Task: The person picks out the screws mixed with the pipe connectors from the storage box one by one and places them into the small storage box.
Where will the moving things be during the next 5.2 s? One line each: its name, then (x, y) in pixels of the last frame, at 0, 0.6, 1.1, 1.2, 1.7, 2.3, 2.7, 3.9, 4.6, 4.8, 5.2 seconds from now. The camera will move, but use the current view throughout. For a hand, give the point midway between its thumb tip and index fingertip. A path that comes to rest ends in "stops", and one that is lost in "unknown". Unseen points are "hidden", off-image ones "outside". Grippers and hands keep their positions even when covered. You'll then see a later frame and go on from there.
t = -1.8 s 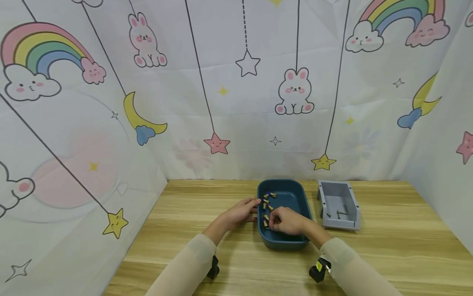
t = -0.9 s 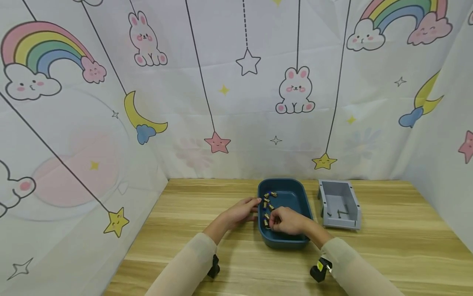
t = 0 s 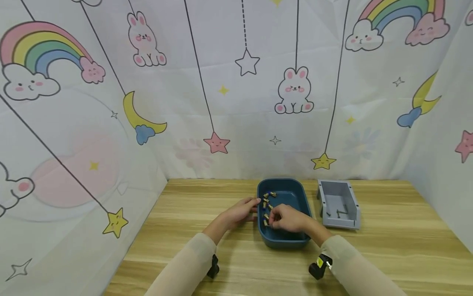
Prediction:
small thin metal screw: hidden hidden (275, 214) (277, 213) (286, 210) (296, 205) (302, 201) (323, 198) (329, 195) (330, 194) hidden
right hand: (267, 223) (268, 217) (274, 213) (275, 212) (283, 209) (294, 205) (300, 202) (319, 196) (325, 194) stops

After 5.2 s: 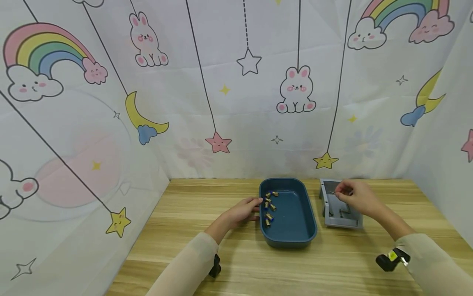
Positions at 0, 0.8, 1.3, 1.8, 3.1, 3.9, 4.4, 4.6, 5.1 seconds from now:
right hand: (330, 193) (330, 194) (328, 195) (320, 194) (298, 197) (293, 198) (290, 199) (290, 199) (286, 200)

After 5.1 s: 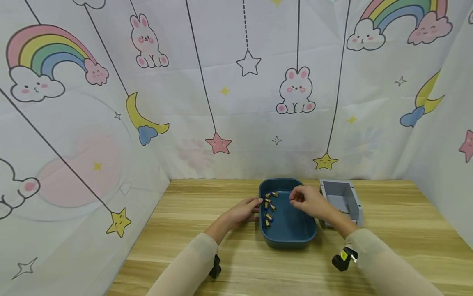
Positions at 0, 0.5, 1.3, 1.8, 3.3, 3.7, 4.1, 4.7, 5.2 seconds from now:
right hand: (285, 201) (282, 203) (276, 204) (271, 205) (266, 210) (267, 212) stops

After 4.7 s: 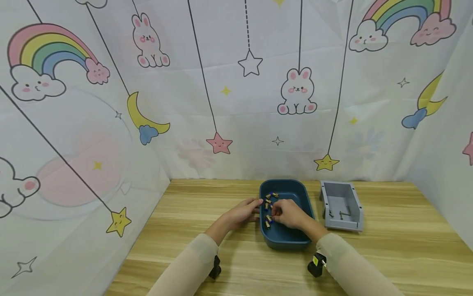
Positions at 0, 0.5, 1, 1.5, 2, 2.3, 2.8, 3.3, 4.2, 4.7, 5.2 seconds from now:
small thin metal screw: hidden hidden hidden hidden hidden hidden hidden (274, 205) (284, 205) (288, 205) (293, 204)
right hand: (268, 216) (269, 216) (269, 216) (270, 215) (270, 214) (269, 211) (267, 208) (272, 205) (283, 205) (288, 204) (291, 204)

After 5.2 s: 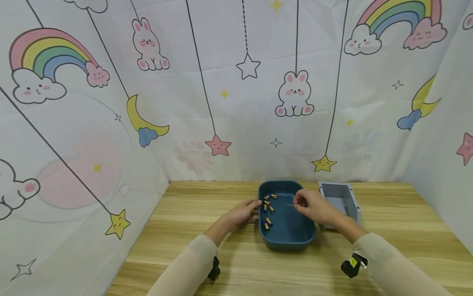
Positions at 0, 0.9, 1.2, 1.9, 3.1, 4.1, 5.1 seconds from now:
small thin metal screw: (291, 205) (298, 205) (301, 204) (307, 201) (317, 197) (324, 196) (332, 194)
right hand: (290, 205) (297, 205) (299, 204) (306, 202) (315, 198) (322, 196) (330, 195)

